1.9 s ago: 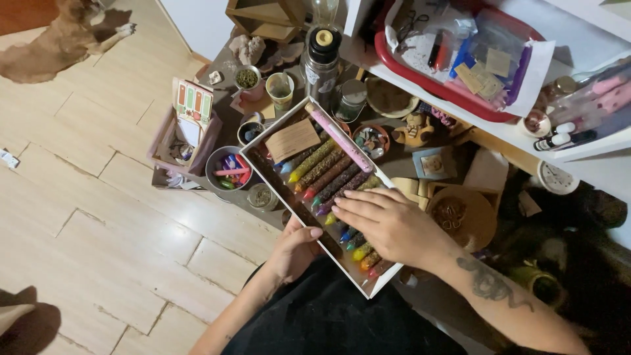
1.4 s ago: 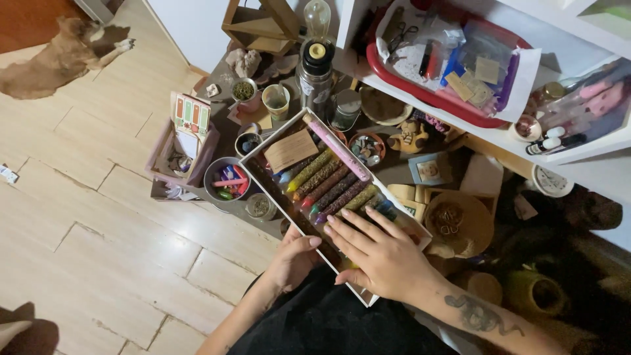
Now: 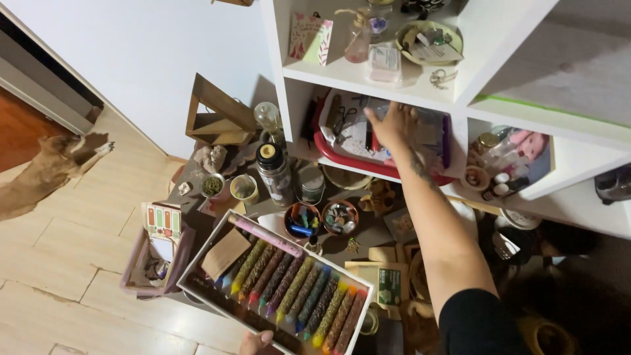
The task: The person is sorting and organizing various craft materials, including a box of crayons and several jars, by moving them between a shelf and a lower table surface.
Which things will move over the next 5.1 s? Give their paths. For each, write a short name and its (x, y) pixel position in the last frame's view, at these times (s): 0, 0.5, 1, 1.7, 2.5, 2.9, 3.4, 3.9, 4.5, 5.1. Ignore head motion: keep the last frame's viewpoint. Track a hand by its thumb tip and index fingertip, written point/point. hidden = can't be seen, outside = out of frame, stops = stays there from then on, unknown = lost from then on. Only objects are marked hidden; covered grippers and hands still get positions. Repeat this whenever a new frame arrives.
yellow herb-coated candle: (333, 108) (333, 108) (333, 108) (333, 108) (333, 108) (332, 107) (338, 154) (337, 321) (341, 329) (345, 340)
clear plastic bag: (385, 113) (376, 120) (392, 109) (392, 218) (387, 227) stops
right hand: (368, 116)/(393, 102) (367, 111)/(375, 116) (411, 96)/(409, 93) (400, 216)/(405, 211) (350, 108)/(338, 107) (347, 106)/(330, 108) (350, 154)/(338, 145) (361, 299)/(339, 303) (382, 297)/(359, 293) (362, 334)/(343, 319)

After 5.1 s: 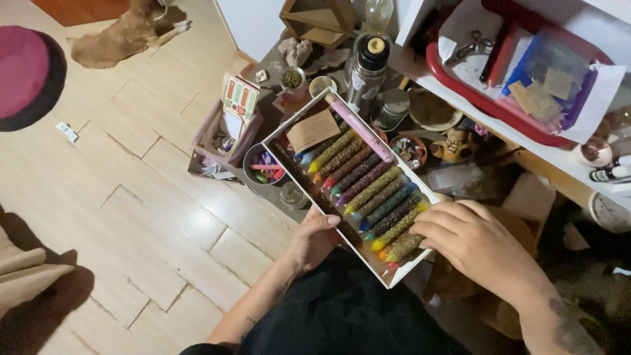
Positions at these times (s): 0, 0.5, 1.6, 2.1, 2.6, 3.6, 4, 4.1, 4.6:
yellow herb-coated candle: (406, 246) (414, 188) (419, 191) (429, 183) (419, 179) (403, 194) (403, 190) (408, 190) (413, 186)
left hand: (338, 220)/(341, 187) (335, 226)/(338, 201) (336, 217)/(340, 188) (339, 221)/(344, 192) (335, 221)/(338, 197) (336, 222)/(338, 198) (338, 220)/(341, 193) (338, 221)/(340, 196) (341, 219)/(344, 190)
right hand: (427, 246)/(413, 227) (417, 208)/(427, 192) (487, 183)/(488, 200) (435, 210)/(451, 197) (425, 197)/(437, 187) (408, 207)/(413, 194) (410, 202)/(413, 192) (417, 203)/(419, 191) (421, 203)/(426, 190)

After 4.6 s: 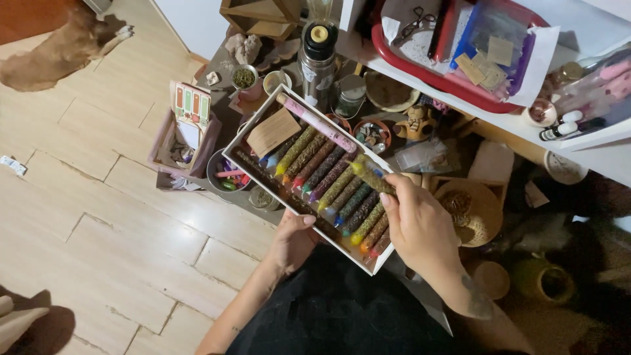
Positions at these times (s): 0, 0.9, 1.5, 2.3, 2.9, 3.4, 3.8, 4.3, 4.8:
yellow herb-coated candle: (375, 179) (364, 178) (362, 177) (387, 180) (390, 182) (371, 221) (367, 225) (388, 205) (387, 202)
right hand: (385, 197)/(389, 182) (367, 191)/(372, 182) (366, 190)/(370, 183) (390, 196)/(400, 186) (403, 202)/(412, 191) (405, 211)/(395, 203) (390, 212)/(377, 209) (351, 247)/(347, 244) (358, 252)/(352, 235)

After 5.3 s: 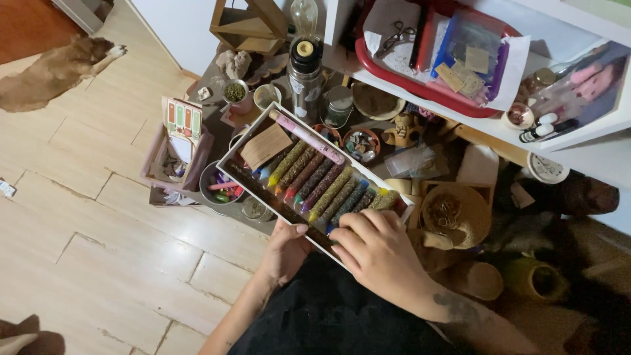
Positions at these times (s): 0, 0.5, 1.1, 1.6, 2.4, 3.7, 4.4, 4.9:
white box of colorful candles: (315, 190) (313, 190) (319, 188) (330, 182) (451, 172) outside outside outside
yellow herb-coated candle: (385, 203) (383, 196) (393, 201) (389, 215) (529, 229) outside outside outside
left hand: (307, 228)/(301, 198) (305, 226)/(302, 202) (312, 223)/(311, 194) (320, 220)/(314, 203) (435, 219)/(435, 166) (335, 234)/(350, 221) unknown
right hand: (334, 246)/(335, 237) (341, 234)/(339, 229) (328, 278)/(324, 212) (461, 202)/(471, 169) (517, 271)/(517, 246) outside outside outside

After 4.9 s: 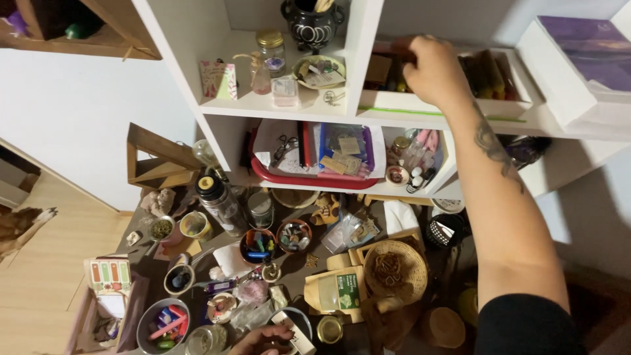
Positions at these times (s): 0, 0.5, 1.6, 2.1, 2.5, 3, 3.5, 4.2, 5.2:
tan paper label: (332, 166) (332, 166) (332, 166) (331, 164) (283, 228) (270, 254) (258, 274) (239, 290) (266, 261)
labeled packet of dark herbs: (348, 145) (348, 145) (348, 145) (348, 145) (348, 145) (348, 145) (348, 145) (342, 148) (318, 212)
left hand: (276, 353)/(284, 331) outside/(260, 343) (267, 279)/(286, 283) (274, 253)/(287, 255) (288, 221)/(297, 214) (275, 249)/(288, 243) (261, 266)/(272, 260) (246, 283)/(256, 277) (249, 254)/(274, 245)
right hand: (409, 63)/(412, 59) (373, 83)/(394, 79) (355, 179)/(357, 174) (333, 170)/(343, 165) (300, 235)/(300, 230) (339, 146)/(364, 135) (332, 129)/(339, 129) (313, 134)/(333, 131) (314, 215)/(317, 196)

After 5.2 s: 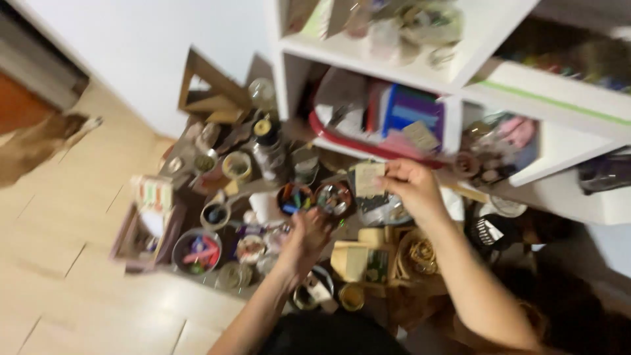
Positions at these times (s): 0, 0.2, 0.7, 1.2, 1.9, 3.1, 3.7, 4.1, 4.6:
tan paper label: (311, 223) (319, 219) (301, 229) (293, 237) (291, 248) hidden (159, 222) (152, 217) (157, 224)
labeled packet of dark herbs: (370, 183) (349, 213) (346, 227) (337, 225) (313, 228) hidden hidden hidden (158, 211)
left hand: (295, 212)/(318, 207) (304, 208)/(325, 207) (320, 223)/(319, 233) (305, 234)/(308, 227) (304, 241)/(311, 247) (256, 260)/(258, 243) (154, 219)/(152, 216) (161, 217)/(143, 213) (158, 234)/(129, 220)
right hand: (373, 188)/(380, 168) (349, 214)/(356, 202) (350, 231)/(356, 222) (332, 237)/(341, 229) (311, 255)/(312, 238) (286, 255)/(272, 240) (311, 248)/(311, 229) (313, 248)/(312, 231) (377, 201)/(378, 190)

